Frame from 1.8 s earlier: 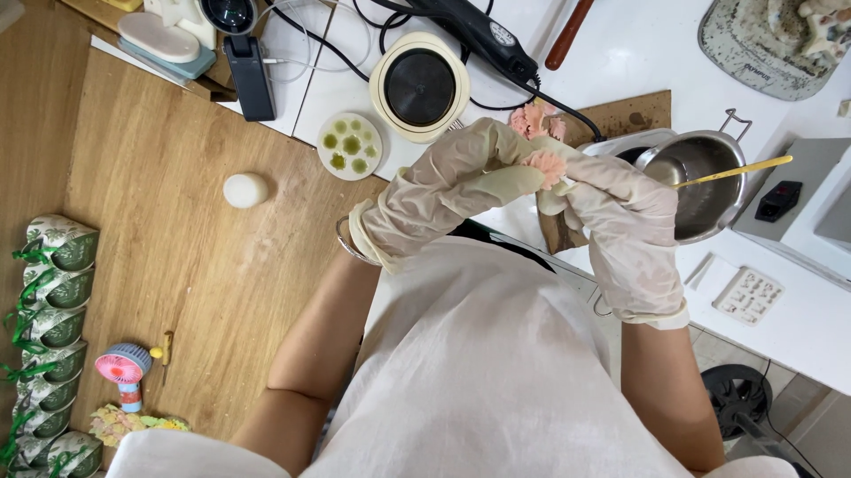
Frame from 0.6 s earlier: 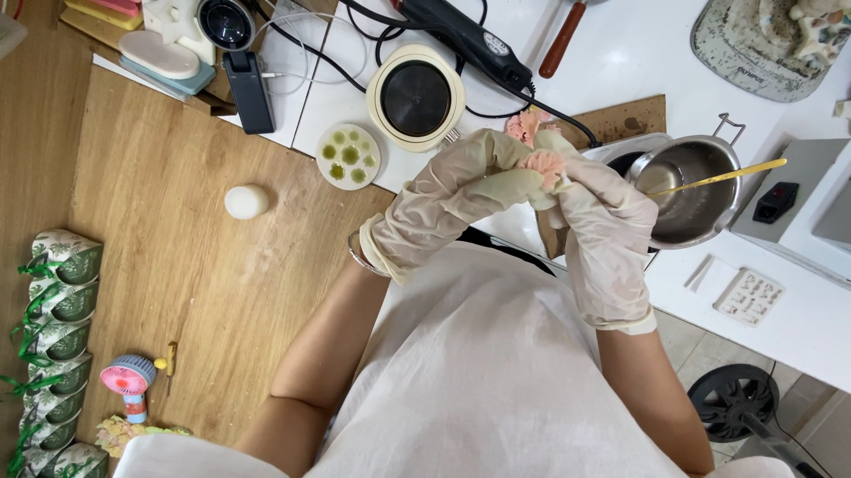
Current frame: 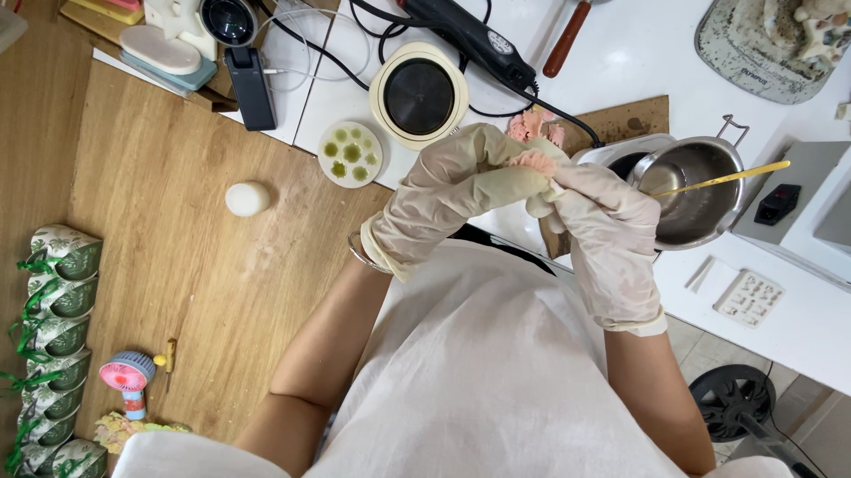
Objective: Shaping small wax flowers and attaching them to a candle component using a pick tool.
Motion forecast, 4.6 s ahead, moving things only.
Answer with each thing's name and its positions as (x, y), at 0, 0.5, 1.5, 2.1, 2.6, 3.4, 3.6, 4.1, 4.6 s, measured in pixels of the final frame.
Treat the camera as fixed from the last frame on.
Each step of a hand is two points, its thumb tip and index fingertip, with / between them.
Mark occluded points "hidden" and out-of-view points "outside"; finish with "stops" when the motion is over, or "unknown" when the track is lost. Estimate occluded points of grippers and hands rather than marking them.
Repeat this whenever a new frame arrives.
small pink wax flower: (535, 163) (541, 164) (540, 175) (541, 178) (541, 182) (522, 177) (527, 174) (529, 188) (533, 194)
left hand: (527, 186)/(522, 177) (529, 187)/(538, 180) (500, 210)/(529, 185) (514, 193)/(526, 187) (518, 191)/(539, 186) (479, 210)/(515, 167) (520, 176)/(524, 168) (515, 179)/(527, 166) (512, 186)/(519, 181)
right hand: (554, 190)/(549, 171) (568, 186)/(565, 157) (557, 197)/(554, 174) (567, 198)/(557, 178) (564, 202)/(551, 179) (568, 187)/(548, 180) (574, 188)/(554, 175) (559, 205)/(552, 178) (552, 207)/(554, 173)

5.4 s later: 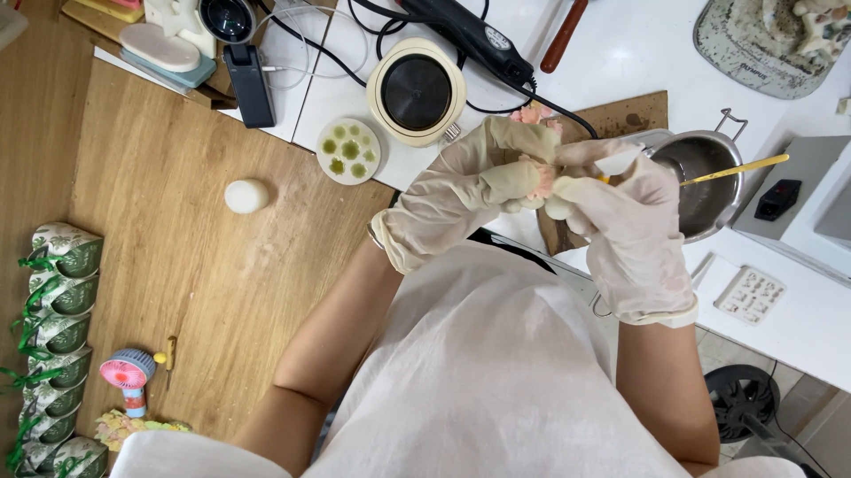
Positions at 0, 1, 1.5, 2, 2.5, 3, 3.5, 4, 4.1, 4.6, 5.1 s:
small pink wax flower: (541, 181) (527, 147) (533, 149) (543, 151) (545, 161) (553, 162) (564, 144) (558, 138) (556, 140) (515, 155) (531, 159)
left hand: (527, 176)/(528, 166) (503, 134)/(518, 136) (510, 143)/(520, 141) (512, 136)/(524, 139) (526, 145)/(528, 144) (539, 151)/(521, 152) (549, 133)/(553, 148) (541, 137)/(541, 150) (542, 140)/(540, 155) (504, 151)/(495, 160) (518, 156)/(519, 153)
right hand: (572, 176)/(569, 161) (551, 177)/(539, 144) (545, 176)/(538, 151) (551, 178)/(543, 159) (549, 177)/(541, 167) (556, 177)/(547, 161) (561, 168)/(554, 148) (555, 166)/(537, 162) (552, 165)/(531, 162) (516, 180)/(517, 143) (536, 170)/(533, 139)

